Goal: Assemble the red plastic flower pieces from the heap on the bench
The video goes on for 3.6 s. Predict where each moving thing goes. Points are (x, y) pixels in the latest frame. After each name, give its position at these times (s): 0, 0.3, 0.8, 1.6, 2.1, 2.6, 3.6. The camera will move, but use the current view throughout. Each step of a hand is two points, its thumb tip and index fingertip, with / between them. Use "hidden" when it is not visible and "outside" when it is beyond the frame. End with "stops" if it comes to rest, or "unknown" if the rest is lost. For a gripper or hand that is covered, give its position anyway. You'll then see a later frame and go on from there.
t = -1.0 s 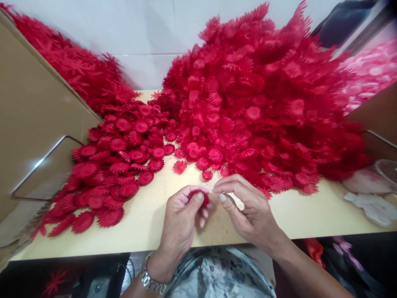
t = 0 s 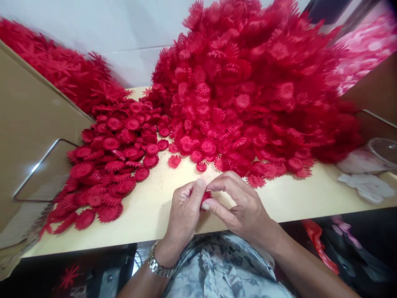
stack of red plastic flower pieces: (205, 198) (209, 199) (213, 194) (201, 190) (207, 195) (211, 198) (207, 190)
left hand: (202, 178)/(202, 201) (203, 178)/(205, 208) (217, 195)/(221, 191) (208, 186)/(207, 188) (209, 185)/(208, 197) (207, 183)/(213, 202) (206, 187)/(209, 188)
right hand: (206, 200)/(207, 194) (210, 201)/(205, 194) (219, 187)/(217, 193) (231, 149)/(222, 143) (229, 178)/(219, 176) (213, 198)/(212, 197) (249, 144)/(244, 146)

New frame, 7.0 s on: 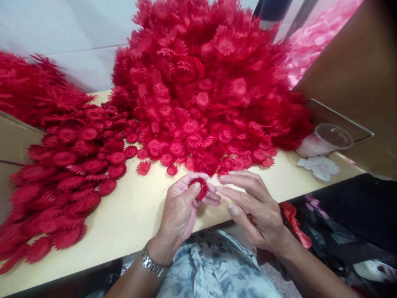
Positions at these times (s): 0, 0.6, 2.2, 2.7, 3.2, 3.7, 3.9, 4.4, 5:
stack of red plastic flower pieces: (198, 188) (200, 192) (223, 193) (216, 196) (197, 190) (185, 176) (184, 176) (195, 179) (196, 192)
left hand: (206, 183)/(207, 178) (201, 181)/(206, 189) (218, 177)/(219, 188) (216, 190)/(214, 193) (198, 176)/(193, 187) (185, 173)/(185, 171) (185, 173)/(185, 172) (197, 180)/(195, 174) (197, 176)/(195, 192)
right hand: (230, 205)/(216, 193) (223, 191)/(212, 188) (221, 193)/(226, 187) (221, 190)/(218, 204) (211, 208)/(197, 200) (223, 134)/(218, 115) (230, 140)/(221, 129) (244, 151)/(226, 135) (209, 189)/(204, 185)

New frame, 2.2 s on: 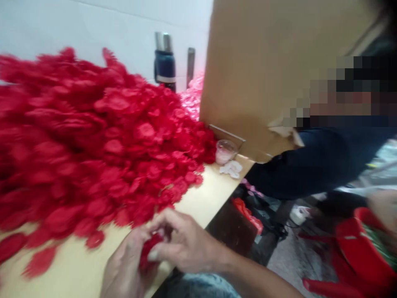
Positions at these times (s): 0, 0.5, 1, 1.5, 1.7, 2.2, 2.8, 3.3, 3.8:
stack of red plastic flower pieces: (151, 248) (146, 256) (118, 264) (96, 256) (97, 254) (115, 249) (117, 267) (124, 262) (111, 263)
left hand: (140, 233)/(152, 241) (143, 249)/(144, 252) (119, 243)/(113, 261) (95, 251)/(96, 247) (98, 249)/(100, 247) (117, 249)/(115, 242) (114, 245)/(118, 267) (121, 257)/(133, 267) (98, 259)/(111, 272)
right hand: (143, 254)/(153, 238) (150, 245)/(152, 262) (138, 279)/(114, 283) (140, 181)/(129, 165) (148, 185)/(137, 177) (168, 187)/(147, 179) (130, 255)/(124, 253) (130, 254)/(130, 263) (143, 241)/(138, 247)

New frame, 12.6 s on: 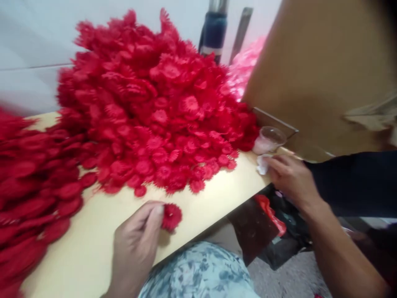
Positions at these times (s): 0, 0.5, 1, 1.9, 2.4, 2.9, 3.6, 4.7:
stack of red plastic flower pieces: (171, 217) (184, 213) (177, 209) (163, 212) (136, 213) (140, 210) (138, 224) (131, 222)
left hand: (162, 209)/(169, 219) (175, 206)/(184, 212) (180, 215)/(181, 212) (162, 214)/(164, 218) (125, 209)/(128, 214) (136, 209)/(141, 206) (135, 209)/(139, 228) (129, 225)/(134, 244)
right hand: (269, 168)/(260, 161) (199, 207)/(196, 196) (179, 204)/(179, 214) (170, 209)/(165, 213) (171, 148)/(169, 150) (143, 205)/(148, 211) (147, 214)/(144, 216) (141, 211)/(137, 221)

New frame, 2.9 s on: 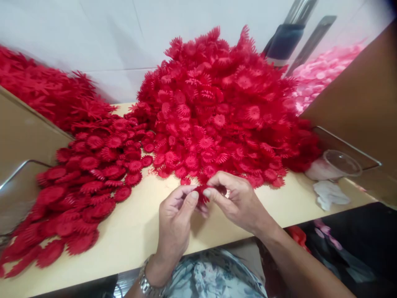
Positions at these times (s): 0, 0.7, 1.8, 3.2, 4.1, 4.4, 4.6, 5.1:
stack of red plastic flower pieces: (202, 195) (197, 206) (194, 202) (188, 201) (183, 213) (190, 215) (199, 199) (193, 205)
left hand: (199, 193)/(202, 192) (197, 193)/(196, 210) (193, 205)/(191, 222) (185, 205)/(191, 203) (186, 200)/(185, 219) (183, 206)/(190, 226) (190, 213)/(194, 228) (193, 209)/(194, 217)
right hand: (206, 191)/(209, 198) (212, 200)/(207, 201) (206, 196)/(201, 203) (212, 171)/(207, 167) (189, 216)/(192, 214) (191, 217)/(195, 221) (207, 197)/(206, 205) (200, 201)/(200, 208)

